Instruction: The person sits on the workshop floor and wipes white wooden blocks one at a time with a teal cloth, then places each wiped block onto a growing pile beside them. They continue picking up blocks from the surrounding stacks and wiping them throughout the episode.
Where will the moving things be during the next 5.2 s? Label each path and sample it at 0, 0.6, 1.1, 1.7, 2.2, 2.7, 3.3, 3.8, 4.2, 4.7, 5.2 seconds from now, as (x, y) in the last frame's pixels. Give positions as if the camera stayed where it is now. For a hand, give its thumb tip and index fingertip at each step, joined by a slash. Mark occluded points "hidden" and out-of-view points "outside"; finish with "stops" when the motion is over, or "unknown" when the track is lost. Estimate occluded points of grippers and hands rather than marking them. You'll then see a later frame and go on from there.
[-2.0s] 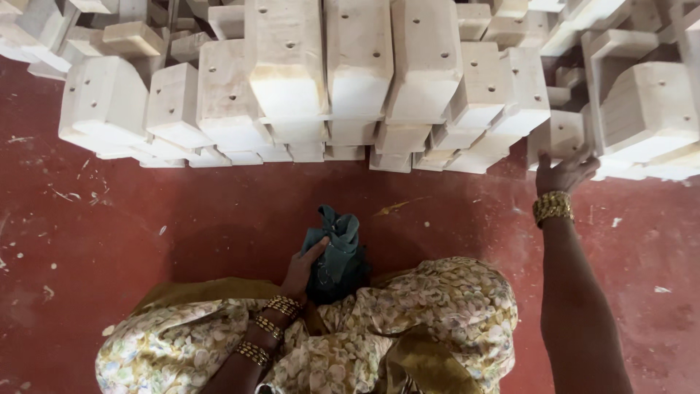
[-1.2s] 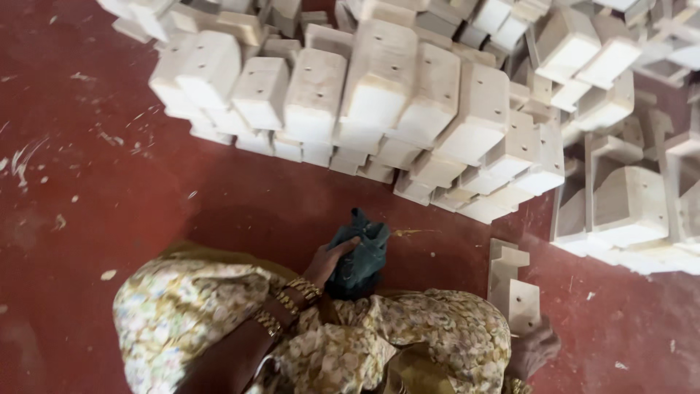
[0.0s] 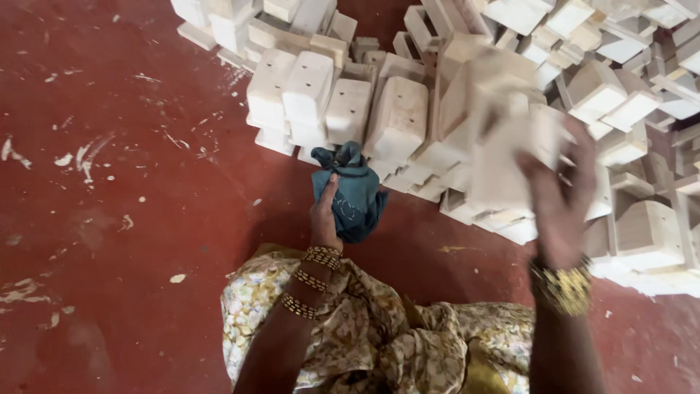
teal cloth: (350, 195) (346, 192) (344, 195) (335, 212) (334, 237) (330, 245) (358, 235) (356, 242) (343, 248) (347, 248) (356, 245)
white wooden block: (509, 142) (415, 86) (413, 86) (417, 93) stops
cream wooden block: (645, 232) (645, 232) (645, 232) (645, 232) (645, 232) (635, 232) (573, 267) (546, 272) (543, 265) stops
white wooden block: hidden hidden hidden hidden (694, 236) (694, 236) (694, 236) (694, 236) (601, 223) (609, 203) (626, 315)
left hand: (329, 181)/(340, 175) (324, 181)/(336, 175) (322, 182)/(333, 177) (320, 194)/(330, 191) (327, 221)/(333, 220) (324, 238)/(325, 223) (352, 224)/(352, 224) (354, 230)/(349, 233) (336, 241)/(336, 231) (342, 234)/(342, 237) (355, 231)/(350, 237)
right hand: (534, 166)/(568, 124) (398, 94)/(408, 74) (392, 82)/(409, 66) (456, 239)/(476, 224) (588, 239)/(650, 251) (604, 253)/(662, 262) (551, 278)/(616, 288) (525, 290)/(571, 295) (557, 248)/(597, 256) (587, 220)/(604, 221) (619, 349)/(621, 350)

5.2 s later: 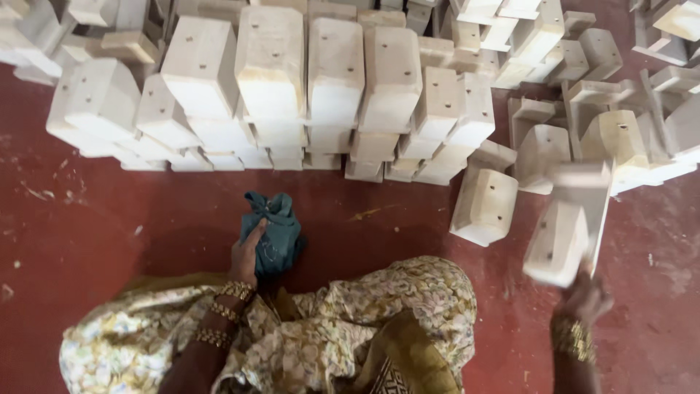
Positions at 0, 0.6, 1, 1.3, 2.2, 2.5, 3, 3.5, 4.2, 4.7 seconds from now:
teal cloth: (272, 235) (271, 233) (275, 238) (276, 241) (275, 237) (274, 238) (280, 234) (283, 232) (281, 247) (276, 249)
cream wooden block: (485, 200) (485, 200) (481, 177) (485, 146) (493, 140) (485, 164) stops
white wooden block: (567, 230) (543, 284) (543, 284) (543, 284) (543, 284) (543, 284) (540, 282) (523, 131) (502, 132) (502, 132)
right hand: (580, 263)/(584, 264) (569, 285)/(573, 281) (454, 201)/(513, 180) (457, 175)/(502, 138) (461, 149)/(494, 120) (466, 198)/(506, 176) (534, 290)/(575, 295) (519, 140)/(558, 135) (530, 170)/(577, 157) (520, 192)/(564, 178)

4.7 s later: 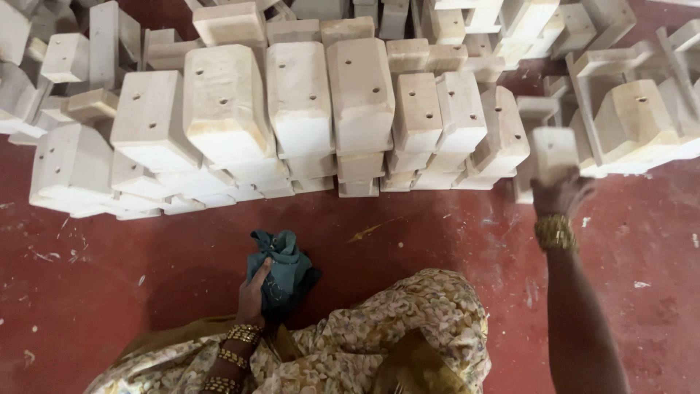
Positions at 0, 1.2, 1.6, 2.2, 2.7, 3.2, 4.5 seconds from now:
teal cloth: (281, 276) (247, 252) (234, 253) (163, 220) (208, 206) (152, 245) (103, 150)
white wooden block: (549, 153) (556, 287) (345, 266) outside (33, 164) (73, 129) (75, 130)
left hand: (264, 263)/(273, 257) (215, 249)/(244, 232) (210, 260)/(230, 245) (155, 231)/(165, 216) (190, 208)/(202, 195) (129, 264)/(142, 238) (69, 176)/(89, 157)
right hand: (533, 180)/(581, 160) (579, 266)/(591, 241) (443, 269)/(453, 207) (90, 205)/(128, 153) (128, 198)/(67, 153) (122, 147)/(82, 94) (122, 170)/(98, 111)

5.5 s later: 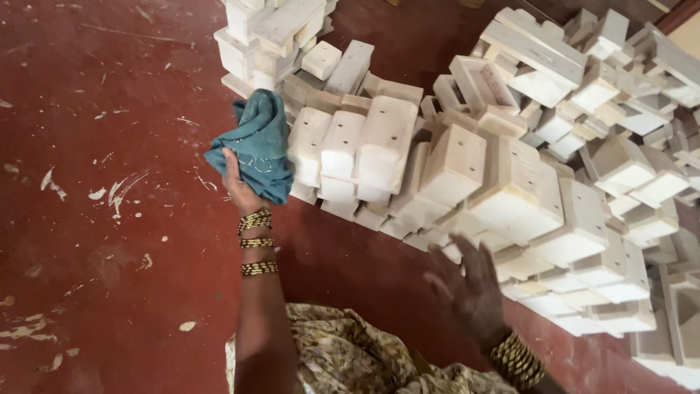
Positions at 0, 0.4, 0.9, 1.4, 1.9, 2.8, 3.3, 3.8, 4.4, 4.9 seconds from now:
teal cloth: (255, 148) (282, 175) (405, 308) (420, 287) (372, 254) (394, 292) (387, 347) (349, 342) (341, 343) (346, 348)
yellowish wooden block: hidden outside outside outside outside outside outside outside (613, 346) (600, 318)
left hand: (230, 149)/(248, 137) (242, 185)/(268, 163) (370, 266)/(399, 263) (382, 271)/(409, 274) (334, 242)/(357, 230) (357, 263)/(398, 268) (377, 309)/(382, 308) (346, 301)/(343, 305) (335, 304)/(333, 310) (342, 309)/(340, 313)
right hand: (425, 273)/(434, 242) (452, 320)/(466, 288) (389, 323)/(395, 278) (402, 281)/(372, 294) (459, 209)/(510, 168) (388, 302)/(423, 261) (415, 358)/(410, 334) (665, 348)/outside (585, 361)/(632, 369) (599, 343)/(625, 339)

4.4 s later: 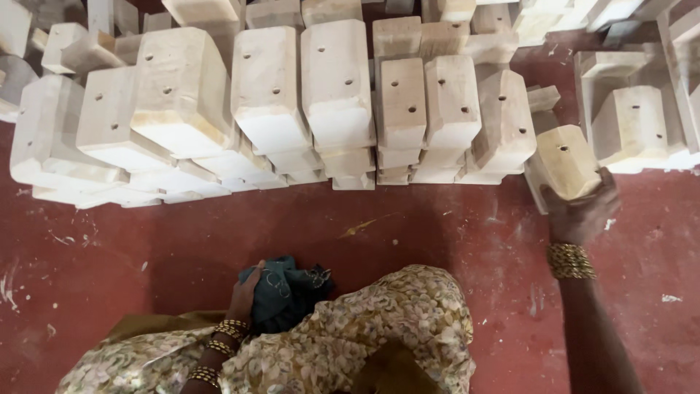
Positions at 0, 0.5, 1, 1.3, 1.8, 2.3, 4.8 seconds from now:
yellowish wooden block: (562, 162) (538, 167) stops
cream wooden block: (629, 123) (629, 123) (625, 118) (609, 165) (618, 112) (556, 100) (556, 148)
left hand: (257, 267)/(268, 268) (260, 270)/(270, 270) (259, 270)/(270, 268) (261, 267)/(272, 264) (269, 261)/(278, 251) (269, 260)/(281, 261) (265, 263)/(275, 261)
right hand: (547, 189)/(601, 174) (562, 159)/(590, 139) (598, 143)/(671, 125) (591, 193)/(657, 176) (601, 149)/(663, 131) (563, 134)/(584, 109) unknown

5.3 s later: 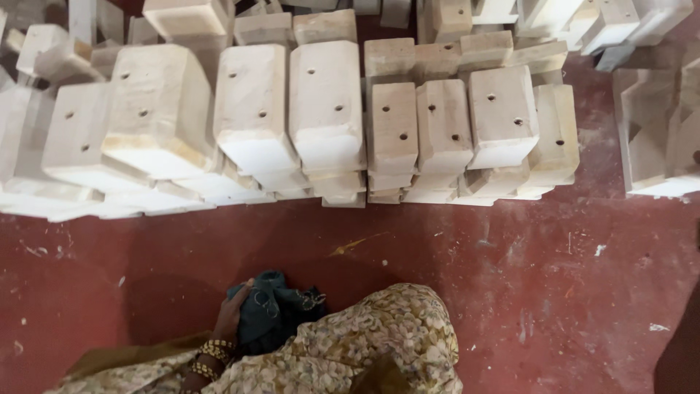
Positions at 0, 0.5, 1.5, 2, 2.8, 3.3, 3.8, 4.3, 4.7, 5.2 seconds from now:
teal cloth: (273, 311) (287, 296) (285, 300) (276, 309) (285, 294) (286, 282) (248, 273) (227, 305) (276, 287) (249, 293)
large white wooden block: (687, 126) outside (579, 108) (581, 97) (581, 97) (581, 97) (581, 97) hidden hidden hidden
white wooden block: (645, 142) (645, 142) (645, 142) (673, 136) (644, 200) (565, 306) (511, 374) outside stops
left hand: (250, 290)/(257, 274) (261, 269)/(274, 268) (261, 272)/(273, 268) (247, 284)/(257, 281) (263, 265)/(272, 255) (259, 254)/(275, 250) (188, 256)/(220, 243) (179, 275)/(212, 251) (230, 259)/(252, 239) (194, 267)/(225, 245)
right hand: (653, 153)/(684, 158) outside (625, 134)/(639, 121) (641, 178)/outside (601, 215)/outside (537, 303)/(633, 310) (515, 356)/(576, 338) (206, 233)/(163, 272) (211, 225)/(189, 217) (225, 260)/(203, 238)

